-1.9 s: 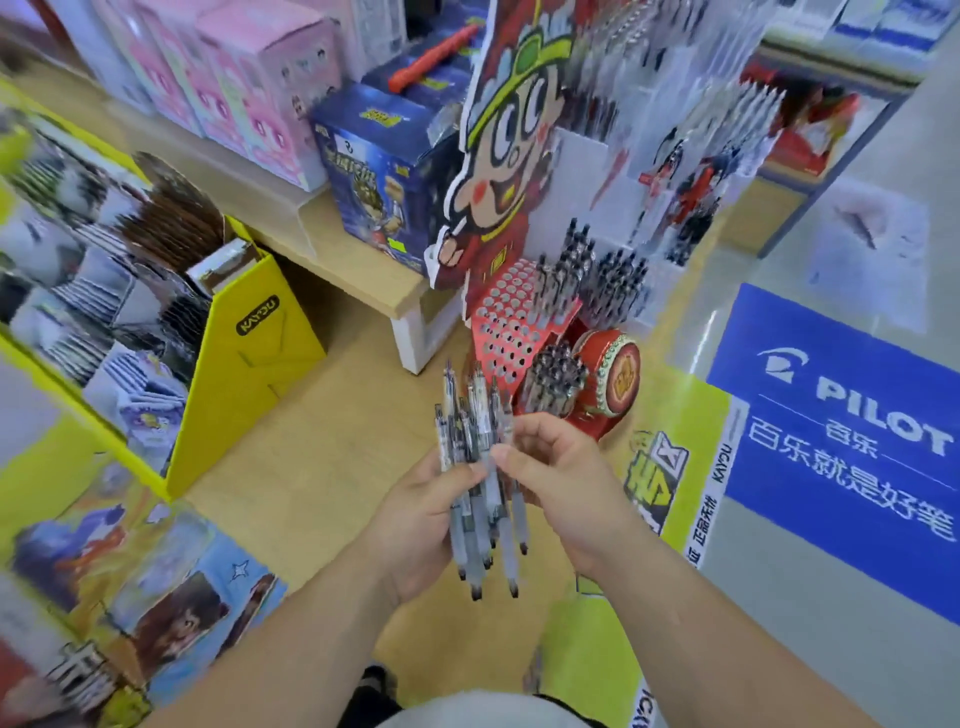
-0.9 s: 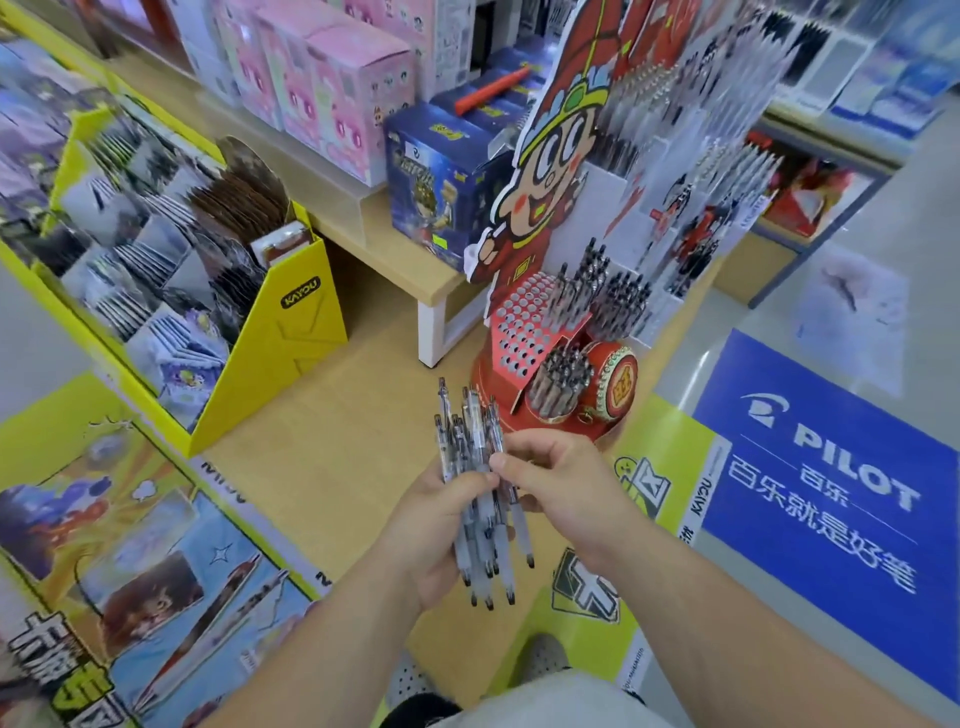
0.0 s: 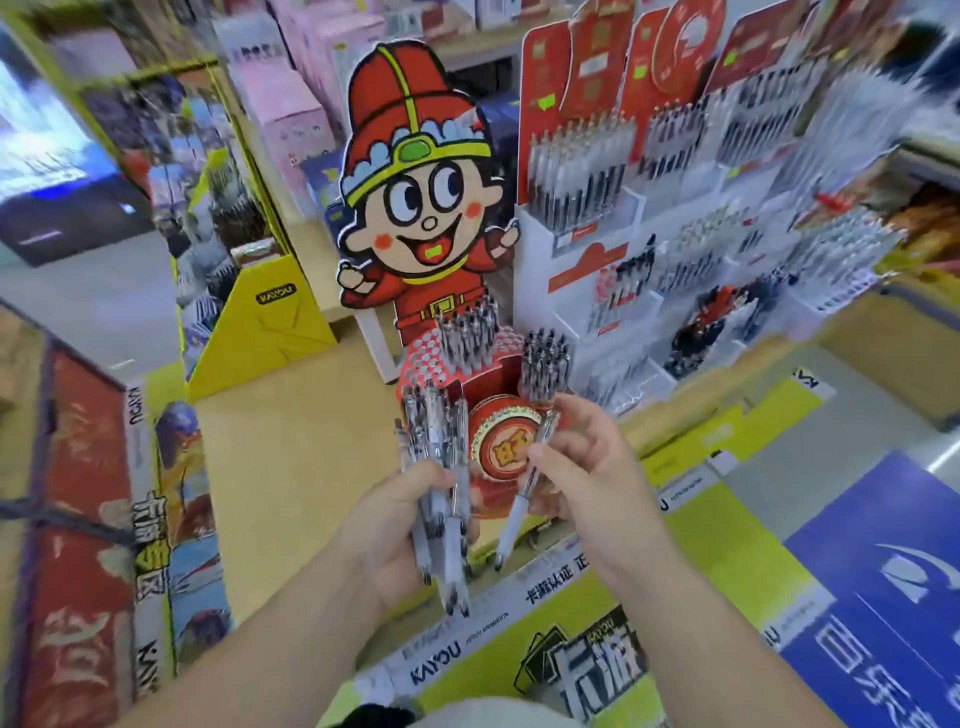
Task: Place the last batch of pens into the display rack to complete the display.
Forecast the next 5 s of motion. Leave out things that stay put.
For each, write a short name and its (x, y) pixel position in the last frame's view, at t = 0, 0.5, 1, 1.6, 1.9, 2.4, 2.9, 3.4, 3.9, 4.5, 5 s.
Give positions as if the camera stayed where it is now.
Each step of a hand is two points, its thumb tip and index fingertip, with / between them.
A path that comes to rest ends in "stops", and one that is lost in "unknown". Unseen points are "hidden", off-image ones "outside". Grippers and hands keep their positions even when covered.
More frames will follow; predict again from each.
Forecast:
bunch of clear gel pens: (437, 495) (418, 448) (409, 372) (443, 375) (434, 376) (404, 370) (403, 373) (399, 362) (403, 363) (408, 361) (407, 357)
clear gel pen: (526, 486) (570, 419) (564, 324) (556, 248) (534, 211) (468, 214) (449, 295) (451, 312) stops
left hand: (459, 479)/(472, 477) (442, 431)/(459, 426) (426, 349)/(436, 352) (443, 345)/(444, 347) (440, 342)/(440, 348) (412, 340)/(420, 352) (413, 345)/(422, 351) (411, 336)/(419, 340) (419, 334)/(421, 343) (417, 334)/(426, 339) (424, 329)/(429, 334)
right hand: (530, 447)/(546, 399) (562, 369)/(557, 340) (553, 292)/(550, 285) (540, 219)/(527, 192) (533, 194)/(520, 175) (479, 204)/(461, 187) (458, 279)/(442, 272) (455, 296)/(437, 299) (451, 306)/(435, 311) (449, 302)/(433, 304) (451, 298)/(436, 303)

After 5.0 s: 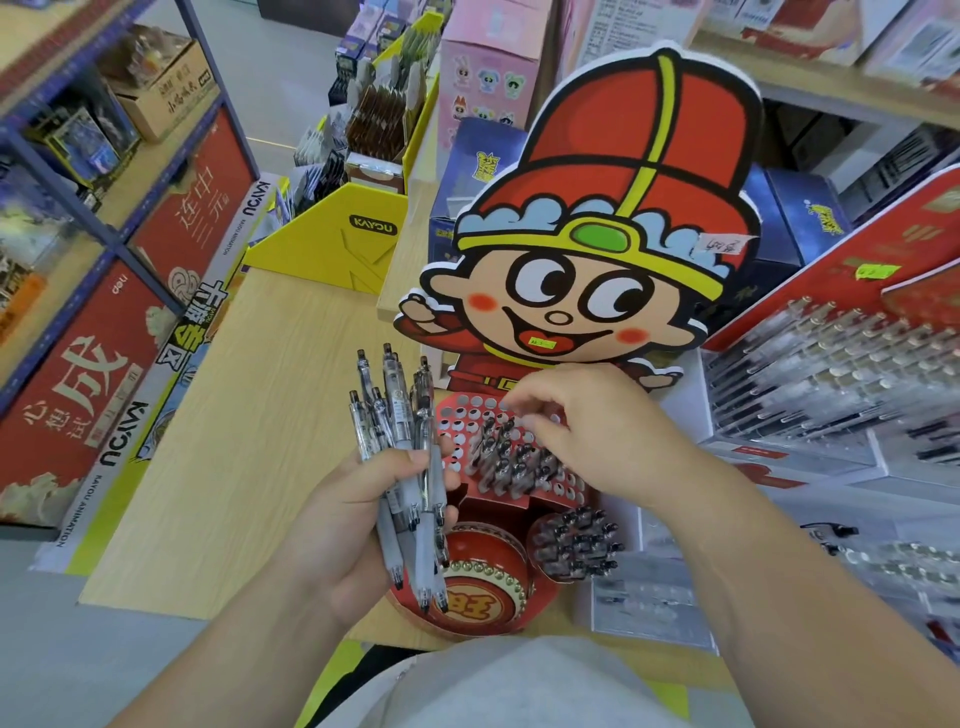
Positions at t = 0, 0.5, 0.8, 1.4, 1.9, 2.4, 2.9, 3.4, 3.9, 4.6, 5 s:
bunch of clear gel pens: (401, 476) (415, 484) (401, 495) (384, 475) (396, 462) (396, 462) (393, 456) (400, 460) (397, 464) (397, 482) (410, 497)
clear gel pen: hidden (445, 448) (436, 458) (439, 475) (567, 399) (553, 412) (526, 427) (519, 440) (516, 446) (519, 448) hidden
left hand: (441, 466)/(456, 449) (456, 480)/(471, 454) (442, 490)/(462, 471) (441, 480)/(443, 444) (435, 456)/(446, 436) (432, 460)/(448, 438) (444, 455)/(446, 429) (439, 453)/(453, 437) (434, 459)/(450, 439) (432, 479)/(454, 462) (451, 513)/(476, 484)
right hand: (520, 414)/(500, 405) (441, 443)/(447, 397) (434, 467)/(421, 403) (444, 429)/(449, 406) (610, 351)/(612, 322) (569, 399)/(571, 368) (536, 423)/(531, 399) (530, 433)/(518, 411) (527, 433)/(515, 423) (529, 430)/(517, 419) (524, 403)/(521, 382)

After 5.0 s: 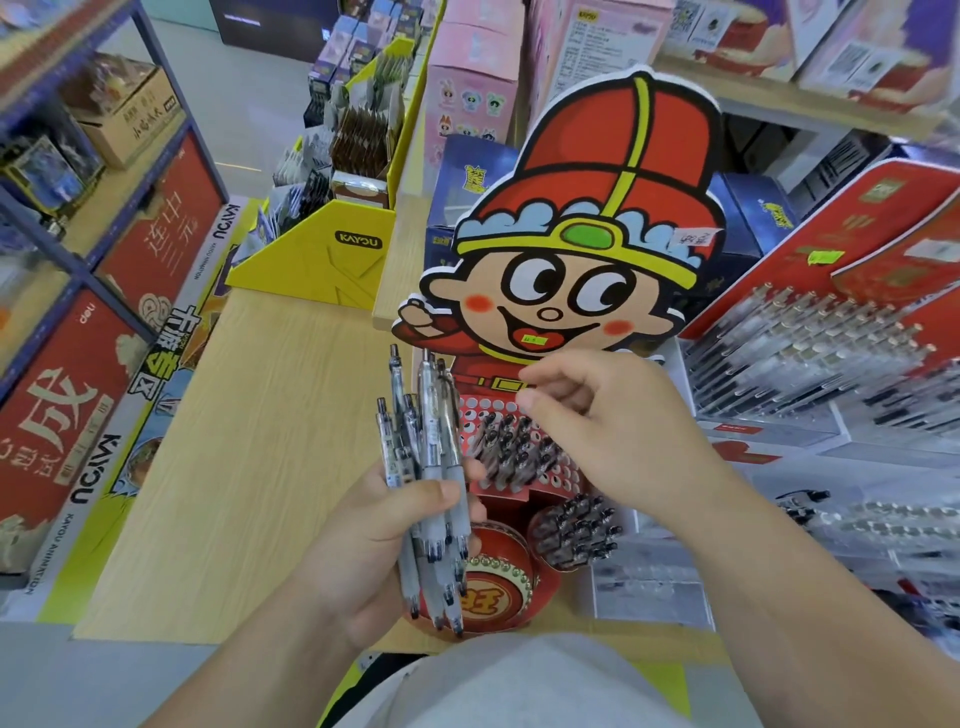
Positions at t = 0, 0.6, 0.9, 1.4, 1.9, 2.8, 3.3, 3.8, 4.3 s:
bunch of clear gel pens: (425, 488) (457, 492) (463, 492) (444, 472) (432, 459) (431, 465) (421, 467) (429, 473) (431, 489)
clear gel pen: hidden (493, 455) (498, 446) (554, 434) (576, 399) (548, 425) (537, 440) (530, 443) hidden
left hand: (467, 497)/(484, 473) (503, 514)/(506, 478) (510, 517)/(513, 477) (500, 485)/(506, 459) (484, 467)/(488, 451) (489, 472)/(486, 453) (476, 472)/(477, 457) (485, 489)/(488, 469) (491, 507)/(479, 485)
right hand: (524, 393)/(519, 375) (497, 413)/(506, 422) (505, 410)/(506, 363) (592, 369)/(593, 350) (591, 380)/(604, 362) (550, 415)/(565, 405) (547, 428)/(538, 412) (536, 426)/(535, 424) (548, 387)/(544, 371)

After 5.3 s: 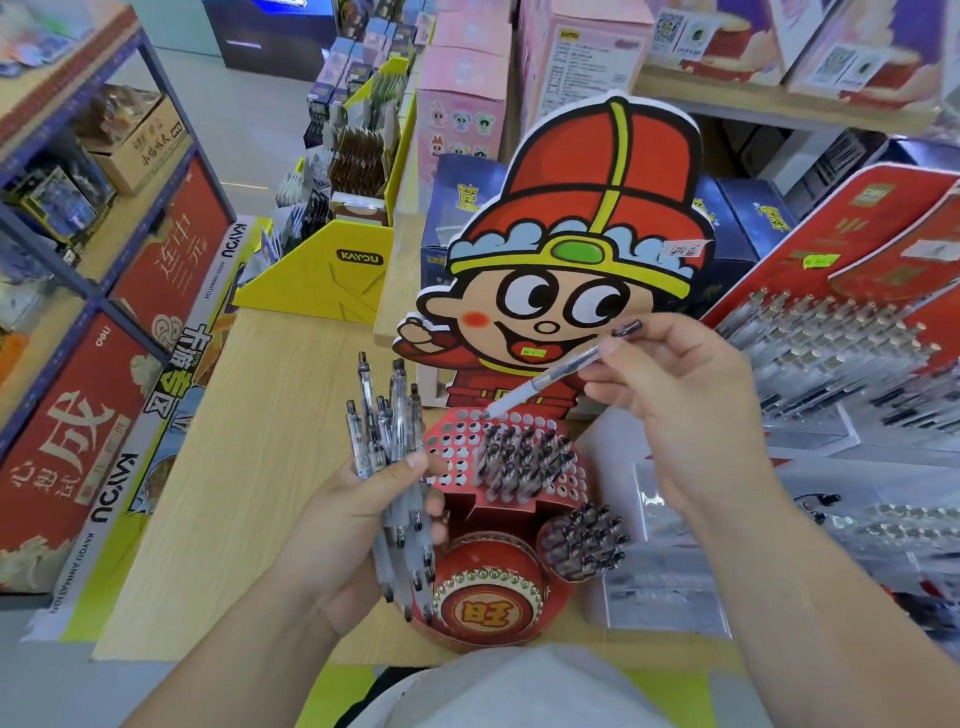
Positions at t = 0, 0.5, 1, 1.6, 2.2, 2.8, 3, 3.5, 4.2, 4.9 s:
bunch of clear gel pens: (393, 486) (378, 483) (367, 491) (372, 492) (429, 504) (404, 473) (385, 472) (395, 484) (408, 477) (401, 484)
clear gel pen: (561, 371) (492, 418) (485, 431) (486, 432) hidden hidden hidden hidden hidden hidden
clear gel pen: hidden hidden hidden hidden (461, 436) (508, 417) (568, 354) (511, 417) (499, 434) (497, 432)
left hand: (431, 455)/(450, 469) (417, 455)/(432, 464) (406, 463)/(421, 462) (409, 473)/(434, 475) (485, 505)/(499, 506) (455, 458)/(466, 444) (447, 462)/(434, 417) (443, 470)/(443, 438) (456, 468)/(455, 456) (448, 475)/(455, 455)
right hand: (603, 346)/(604, 331) (508, 399)/(502, 382) (491, 408)/(487, 401) (489, 415)/(481, 410) (481, 413)/(484, 412) (546, 355)/(538, 346) (610, 326)/(606, 304) (532, 398)/(519, 381) (515, 417)/(496, 407) (508, 424)/(497, 413)

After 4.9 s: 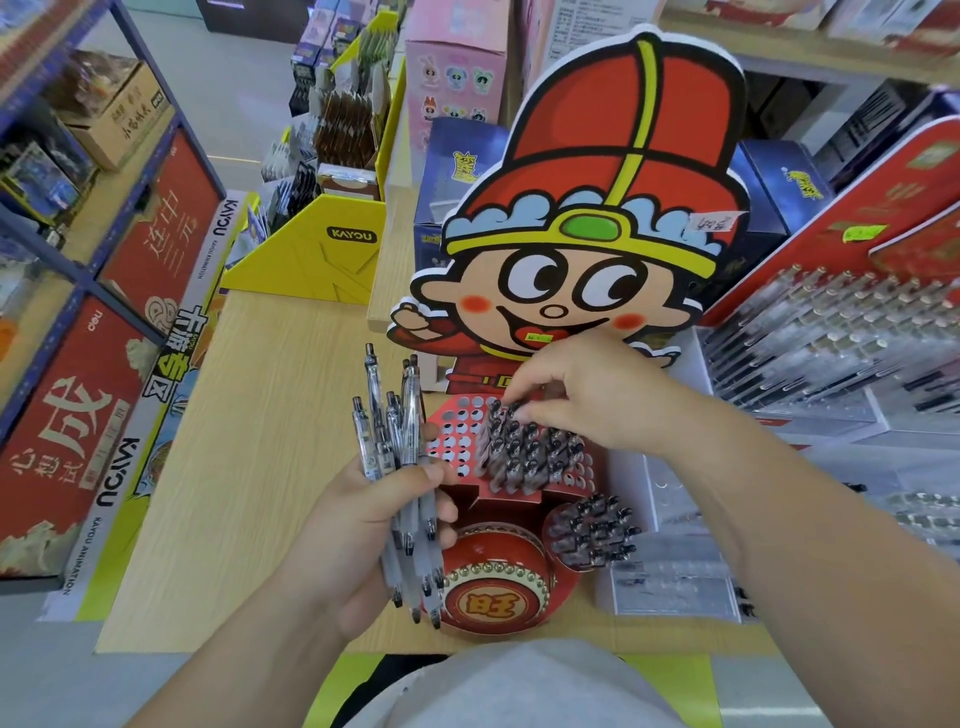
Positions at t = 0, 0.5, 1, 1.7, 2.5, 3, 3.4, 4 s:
bunch of clear gel pens: (399, 483) (416, 493) (447, 494) (403, 492) (413, 493) (412, 497) (424, 512) (442, 501)
clear gel pen: hidden (441, 436) (510, 441) (548, 413) (519, 424) (520, 426) hidden hidden
clear gel pen: hidden hidden hidden hidden hidden (435, 461) (458, 466) (565, 413)
left hand: (449, 473)/(456, 451) (478, 499)/(462, 484) (512, 484)/(497, 478) (436, 447)/(455, 461) (451, 454)/(459, 470) (450, 462)/(459, 479) (475, 493)/(478, 488) (498, 479)/(510, 458)
right hand: (512, 415)/(501, 404) (538, 363)/(516, 345) (520, 388)/(528, 403) (553, 396)/(559, 376) (524, 402)/(517, 404) (521, 410)/(522, 409) (548, 377)/(542, 365) (640, 336)/(612, 334)

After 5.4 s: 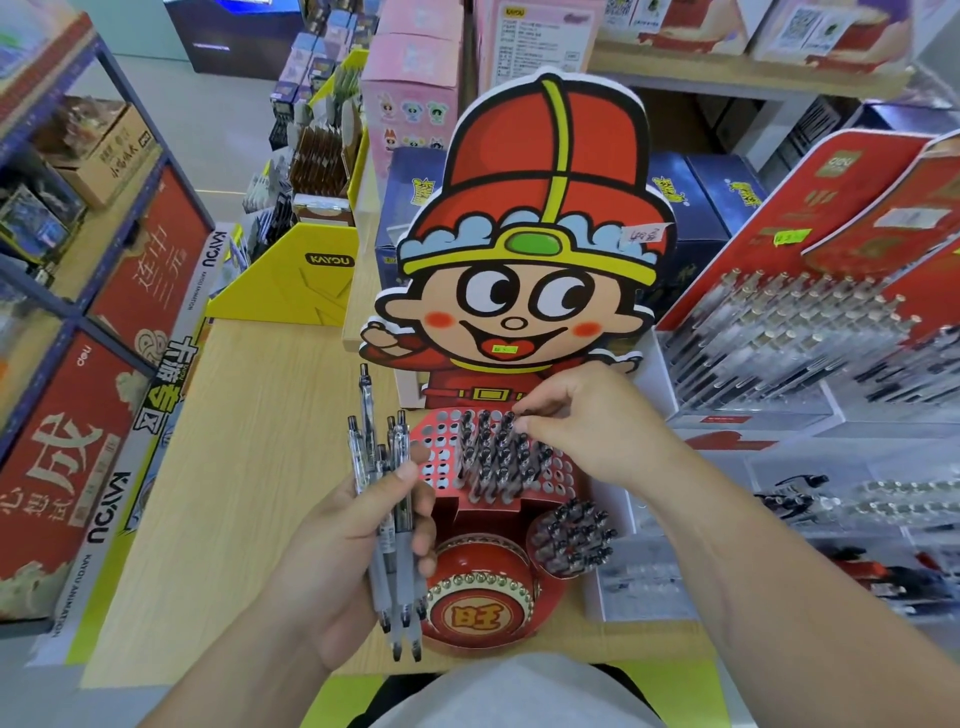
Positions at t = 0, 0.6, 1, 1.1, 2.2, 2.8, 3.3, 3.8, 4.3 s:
bunch of clear gel pens: (387, 513) (413, 522) (414, 514) (408, 508) (399, 507) (406, 510) (398, 516) (411, 525) (413, 528)
clear gel pen: hidden (445, 514) (456, 505) (461, 494) (547, 422) (533, 432) (533, 436) (532, 439) hidden
left hand: (421, 466)/(438, 450) (482, 489)/(465, 495) (479, 467)/(475, 470) (453, 461)/(465, 455) (429, 445)/(440, 434) (439, 451)/(447, 439) (432, 460)/(443, 443) (458, 473)/(469, 459) (457, 485)/(468, 527)
right hand: (511, 418)/(508, 412) (450, 440)/(469, 436) (470, 442)/(477, 440) (484, 432)/(486, 431) (556, 410)/(558, 388) (533, 429)/(545, 420) (552, 432)/(529, 408) (546, 424)/(530, 416) (530, 396)/(528, 389)

